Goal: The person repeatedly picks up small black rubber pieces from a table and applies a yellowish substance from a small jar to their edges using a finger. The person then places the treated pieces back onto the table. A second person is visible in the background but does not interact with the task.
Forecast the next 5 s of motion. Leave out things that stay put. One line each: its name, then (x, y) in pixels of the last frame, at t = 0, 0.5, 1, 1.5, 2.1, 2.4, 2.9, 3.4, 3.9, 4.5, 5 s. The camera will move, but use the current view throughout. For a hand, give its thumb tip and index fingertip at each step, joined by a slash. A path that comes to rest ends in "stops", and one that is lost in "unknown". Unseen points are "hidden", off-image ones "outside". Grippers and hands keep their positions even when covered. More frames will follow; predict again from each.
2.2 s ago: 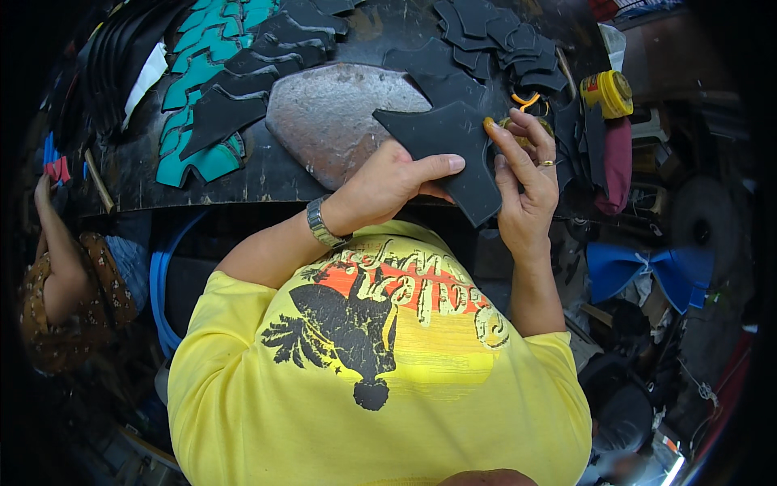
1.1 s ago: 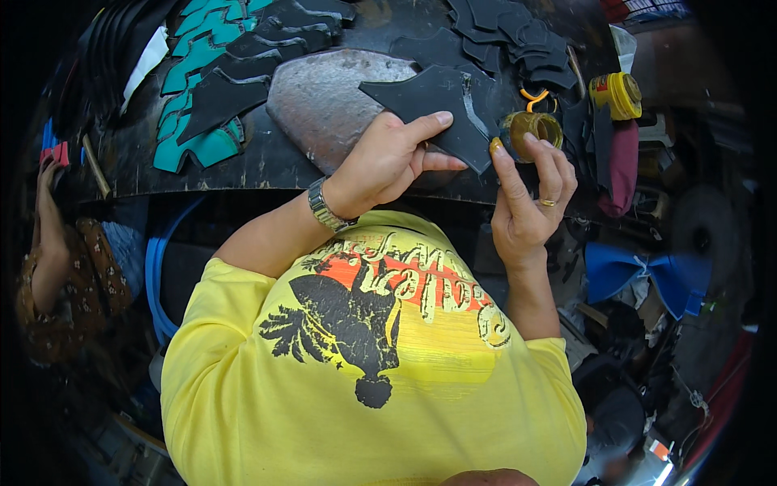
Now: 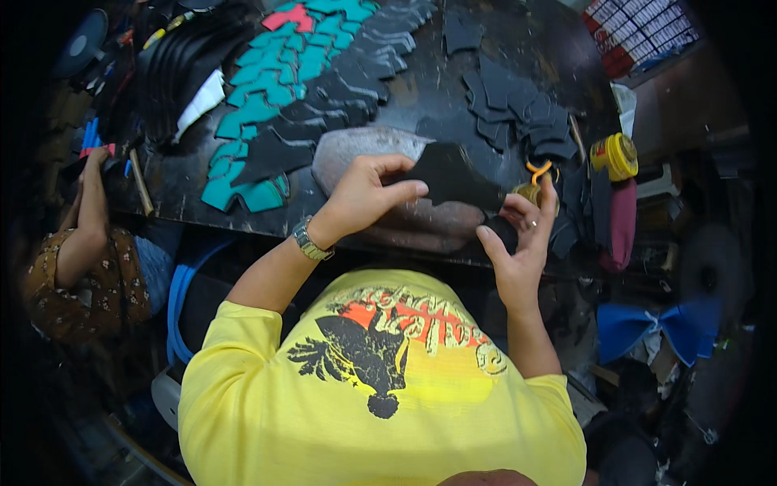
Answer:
black rubber piece: (452, 177) (456, 41) (403, 36) (273, 95) (393, 1) (402, 25) hidden hidden hidden hidden hidden
black rubber piece: (471, 156) (471, 156) (471, 156) (471, 156) (471, 156) (471, 156) (483, 166) (479, 168) (451, 183) (474, 223) (457, 199)
left hand: (421, 187)/(422, 180) (446, 54)/(434, 45) (364, 55)/(363, 45) (241, 121)/(245, 107) (373, 5)/(370, 3) (389, 6)/(383, 1) (462, 166)/(456, 137) (460, 169)/(451, 145) (434, 195)/(430, 181) (462, 233)/(468, 222) (461, 214)/(465, 228)
right hand: (486, 231)/(547, 179) (512, 238)/(570, 193) (509, 237)/(552, 188) (443, 209)/(466, 157) (435, 211)/(454, 170) (433, 215)/(450, 174) (433, 216)/(443, 178) (538, 201)/(544, 196) (543, 224)/(552, 204) (511, 249)/(546, 193) (505, 236)/(530, 197)

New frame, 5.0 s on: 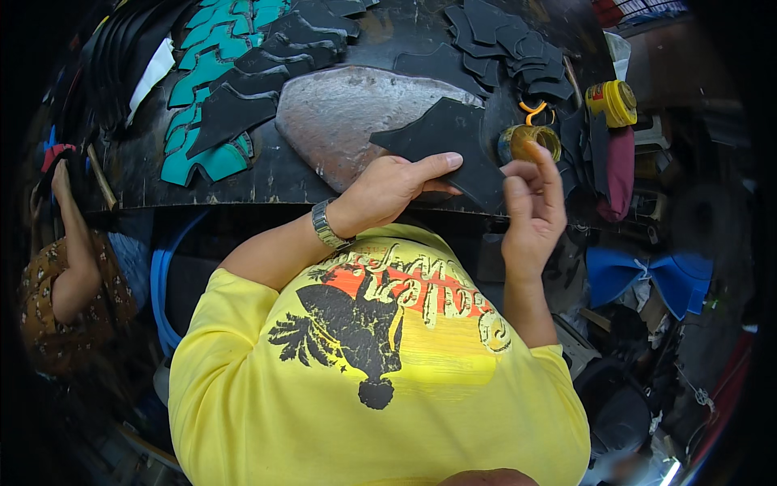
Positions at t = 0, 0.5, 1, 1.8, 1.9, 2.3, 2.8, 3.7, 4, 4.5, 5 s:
black rubber piece: (449, 142) (451, 152) (437, 131) (434, 136) (436, 137) (449, 139) (443, 133) (435, 122) (429, 117) (440, 129) (359, 1)
left hand: (453, 159)/(456, 174) (459, 171)/(459, 176) (440, 143)/(454, 147) (442, 151)/(436, 168) (445, 154)/(449, 162) (455, 155)/(462, 164) (445, 143)/(460, 157) (442, 133)/(457, 146) (434, 125)/(450, 138) (432, 143)/(431, 153) (308, 34)/(310, 20)
right hand: (504, 184)/(531, 141) (493, 167)/(490, 136) (503, 198)/(497, 182) (566, 177)/(568, 153) (577, 177)/(586, 147) (518, 182)/(517, 152) (504, 199)/(491, 181) (496, 196)/(478, 179) (470, 208)/(454, 196) (473, 169)/(529, 99) (466, 143)/(505, 94)

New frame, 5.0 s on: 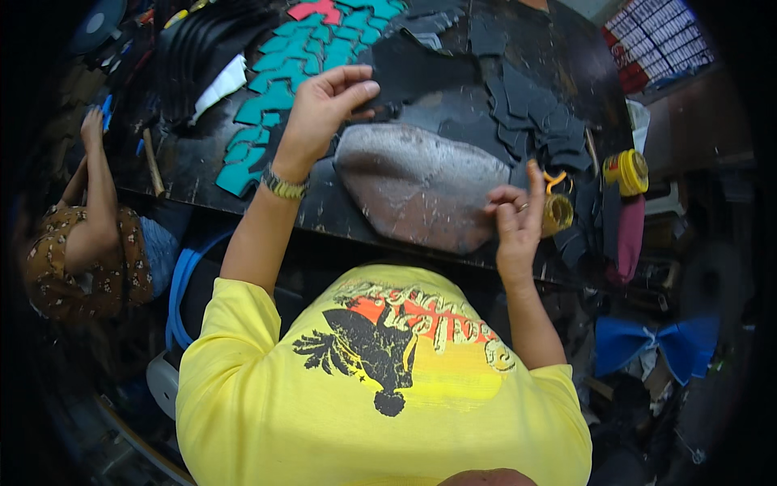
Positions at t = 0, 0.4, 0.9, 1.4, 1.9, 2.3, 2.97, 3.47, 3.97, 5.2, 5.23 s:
black rubber piece: (419, 68) (418, 11) (426, 11) (430, 9) hidden hidden hidden hidden hidden hidden hidden
black rubber piece: (522, 92) (522, 92) (522, 92) (522, 92) (530, 101) (535, 86) (497, 205) (503, 221) (498, 215) (477, 190) (476, 189)
left hand: (374, 90)/(376, 76) (392, 9)/(384, 1) (412, 4)/(404, 2) (506, 96)/(496, 78) (520, 106)/(497, 67) (539, 97)/(532, 81) (502, 215)/(490, 237) (503, 235)/(513, 231) (499, 229)/(509, 233) (489, 213)/(493, 207) (489, 213)/(493, 207)
right hand: (492, 204)/(530, 164) (452, 215)/(479, 176) (446, 218)/(471, 179) (447, 219)/(467, 180) (594, 229)/(585, 217) (538, 210)/(550, 207) (561, 259)/(565, 238) (533, 245)/(540, 215) (516, 262)/(515, 246) (509, 272)/(506, 252) (504, 273)/(498, 254)

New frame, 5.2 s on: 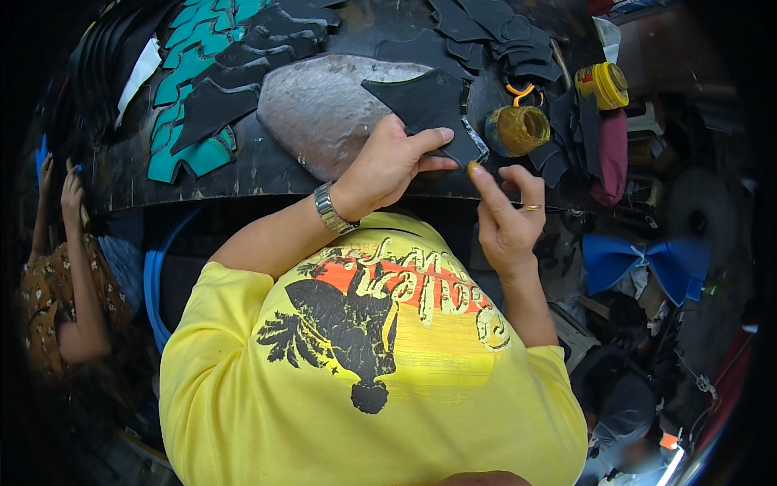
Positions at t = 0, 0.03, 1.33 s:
black rubber piece: (430, 107) (428, 107) outside
left hand: (448, 131)/(452, 124) (448, 131)/(452, 124) outside
right hand: (483, 196)/(476, 173) (478, 198)/(467, 177) (418, 100)/(451, 53)

